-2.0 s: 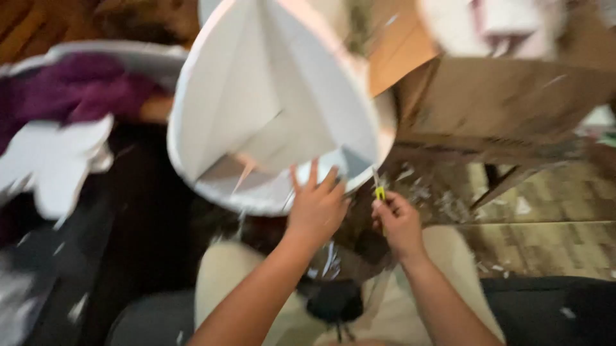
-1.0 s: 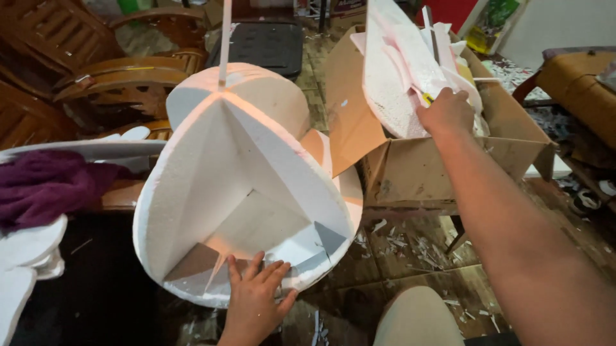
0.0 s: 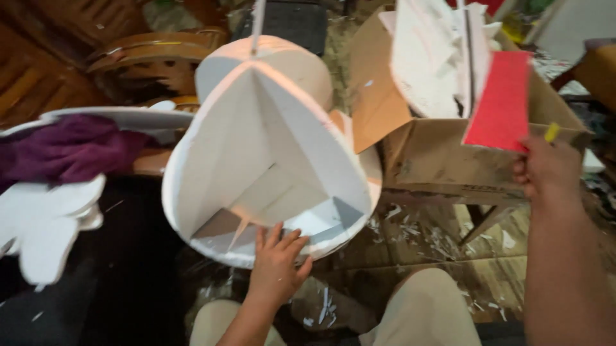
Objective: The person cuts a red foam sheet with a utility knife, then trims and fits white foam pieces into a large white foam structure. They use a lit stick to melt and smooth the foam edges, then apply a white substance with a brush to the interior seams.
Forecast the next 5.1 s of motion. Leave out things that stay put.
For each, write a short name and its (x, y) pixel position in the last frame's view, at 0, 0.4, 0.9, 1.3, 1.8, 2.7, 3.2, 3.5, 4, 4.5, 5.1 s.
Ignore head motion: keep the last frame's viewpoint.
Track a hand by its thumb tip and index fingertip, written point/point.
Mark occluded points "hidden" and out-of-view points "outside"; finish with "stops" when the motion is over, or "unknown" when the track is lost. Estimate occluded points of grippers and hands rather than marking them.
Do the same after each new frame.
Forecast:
yellow utility knife: (552, 133) (387, 263) (409, 296) (445, 301) (310, 308) (304, 192) (309, 194) (339, 205) (335, 203) (340, 193) (304, 225)
red foam strip: (501, 102) (332, 195) (352, 223) (383, 221) (270, 263) (234, 224) (236, 222) (245, 210) (241, 216) (234, 227) (246, 211)
left hand: (310, 259)/(307, 238) (249, 254)/(250, 246) (266, 206)/(268, 204) (286, 178)/(281, 188) (206, 283)/(214, 285) (196, 259)/(194, 263) (198, 250)/(197, 257) (208, 236)/(207, 244) (203, 242)/(201, 248) (170, 256)/(165, 250) (207, 241)/(205, 247)
right hand: (522, 139)/(526, 146) (364, 272)/(363, 258) (391, 297)/(384, 285) (424, 304)/(415, 290) (293, 324)/(300, 323) (306, 201)/(319, 203) (314, 209)/(325, 210) (344, 216)/(355, 214) (338, 214)/(348, 212) (327, 197)/(324, 192) (305, 238)/(304, 229)

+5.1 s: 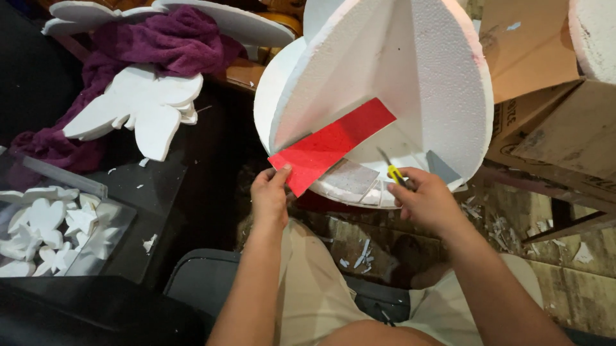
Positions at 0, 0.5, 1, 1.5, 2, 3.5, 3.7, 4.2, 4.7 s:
yellow utility knife: (395, 174) (354, 165) (447, 164) (456, 158) (579, 157) outside outside outside outside
red foam strip: (332, 145) (331, 145) (322, 164) (346, 161) (461, 90) outside outside hidden hidden
left hand: (291, 164)/(285, 169) (288, 167)/(281, 159) (259, 171)/(253, 159) (274, 164)/(271, 150) (289, 155)/(294, 153) (289, 166)/(291, 161) stops
right hand: (394, 187)/(392, 178) (356, 180)/(356, 164) (424, 169)/(425, 163) (434, 161)/(435, 158) (563, 161)/(538, 177) outside outside outside outside

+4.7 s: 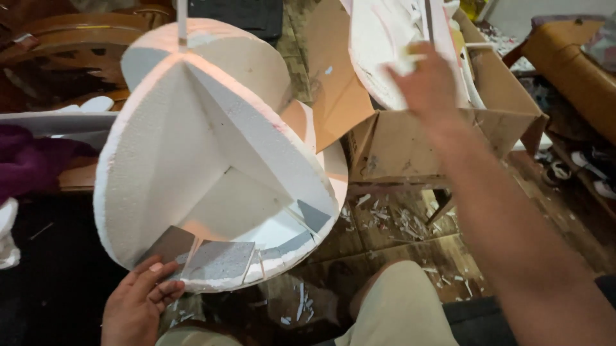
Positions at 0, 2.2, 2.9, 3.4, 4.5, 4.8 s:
yellow utility knife: (412, 52) (480, 63) (441, 93) outside (404, 65) (454, 38)
white foam assembly with yellow panel: (452, 48) (449, 52) (338, 34) (251, 131) (255, 193) (240, 198)
large rounded white foam sheet: (383, 53) (383, 53) (383, 53) (383, 53) (372, 36) (378, 41)
dark-edged white foam offcut: (430, 24) hidden (406, 42) hidden hidden hidden
right hand: (391, 68)/(410, 54) (460, 81)/(475, 66) (420, 86)/(421, 63) outside (392, 75)/(415, 78) (440, 50)/(445, 58)

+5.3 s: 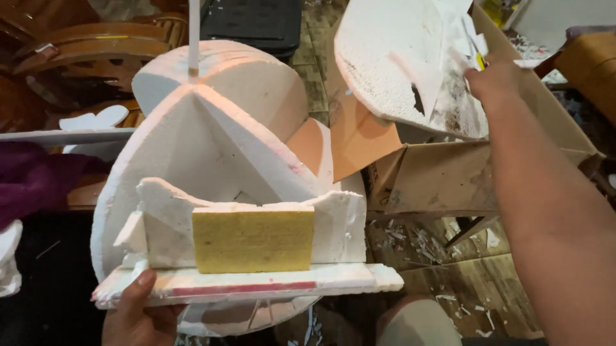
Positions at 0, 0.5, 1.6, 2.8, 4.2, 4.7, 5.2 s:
yellow utility knife: (479, 62) (484, 57) (465, 263) (578, 124) (240, 302) (228, 281) (219, 285)
white foam assembly with yellow panel: (253, 246) (248, 258) (267, 255) (495, 85) hidden hidden hidden
crescent-shaped white foam piece: hidden hidden (395, 244) (506, 94) (206, 305) (200, 295) (199, 292)
left hand: (151, 274)/(135, 245) (139, 274)/(130, 242) (145, 267)/(143, 253) (219, 284)/(213, 266) (184, 295)/(175, 289) (170, 301)/(156, 292) (155, 288)/(150, 280)
right hand: (466, 70)/(485, 58) (482, 66)/(489, 63) (439, 263)/(434, 246) (543, 107)/(535, 119) (237, 326)/(228, 290) (231, 300)/(220, 280) (230, 297)/(217, 279)

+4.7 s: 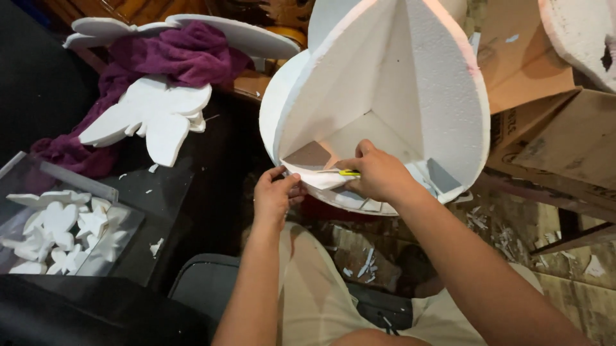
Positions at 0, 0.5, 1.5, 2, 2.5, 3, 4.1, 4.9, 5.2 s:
yellow utility knife: (346, 173) (339, 174) (341, 175) (339, 175) (342, 174) (351, 168) (402, 182) (429, 179) (458, 191)
crescent-shaped white foam piece: (320, 179) (316, 178) (314, 177) (312, 177) (316, 178) (323, 177) (333, 180) (312, 185) (341, 187)
left hand: (298, 174)/(283, 169) (282, 166)/(277, 161) (314, 180)/(276, 163) (314, 180)/(278, 165) (291, 172)/(288, 169) (305, 166)/(294, 171) (301, 178)/(296, 172) (281, 170)/(276, 167) (307, 169)/(297, 152)
right hand: (346, 187)/(340, 171) (346, 185)/(337, 170) (338, 189)/(336, 169) (338, 188)/(334, 171) (338, 190)/(336, 172) (342, 186)/(341, 164) (382, 184)/(392, 165) (424, 190)/(431, 190) (429, 198)/(432, 166)

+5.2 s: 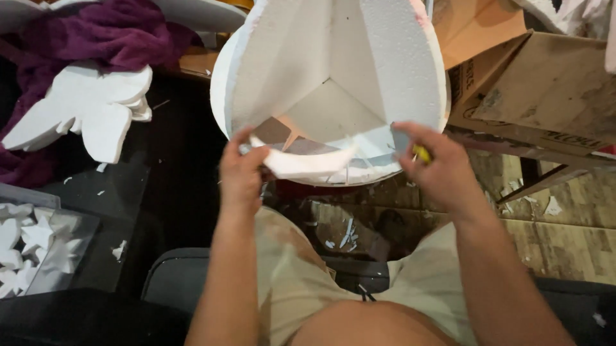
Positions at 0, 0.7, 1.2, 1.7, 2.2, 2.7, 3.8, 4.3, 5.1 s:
yellow utility knife: (422, 154) (402, 190) (447, 180) (447, 169) (445, 159) (410, 200) (325, 185) (303, 197) (333, 162)
crescent-shaped white foam piece: (306, 163) (401, 135) (417, 176) (410, 181) (405, 174) (373, 183) (278, 177) (265, 180) (255, 188)
left hand: (266, 149)/(255, 132) (401, 178)/(382, 147) (401, 187)/(400, 178) (363, 158)/(373, 157) (338, 132)/(346, 136) (323, 126)/(333, 128) (261, 154)/(257, 161) (257, 151)/(250, 157) (253, 155)/(249, 156)
right hand: (394, 164)/(394, 130) (383, 194)/(382, 193) (421, 172)/(424, 170) (422, 165)/(425, 177) (421, 155)/(422, 165) (387, 189)/(388, 193) (313, 195)/(318, 179) (295, 200)/(299, 188) (333, 175)/(329, 157)

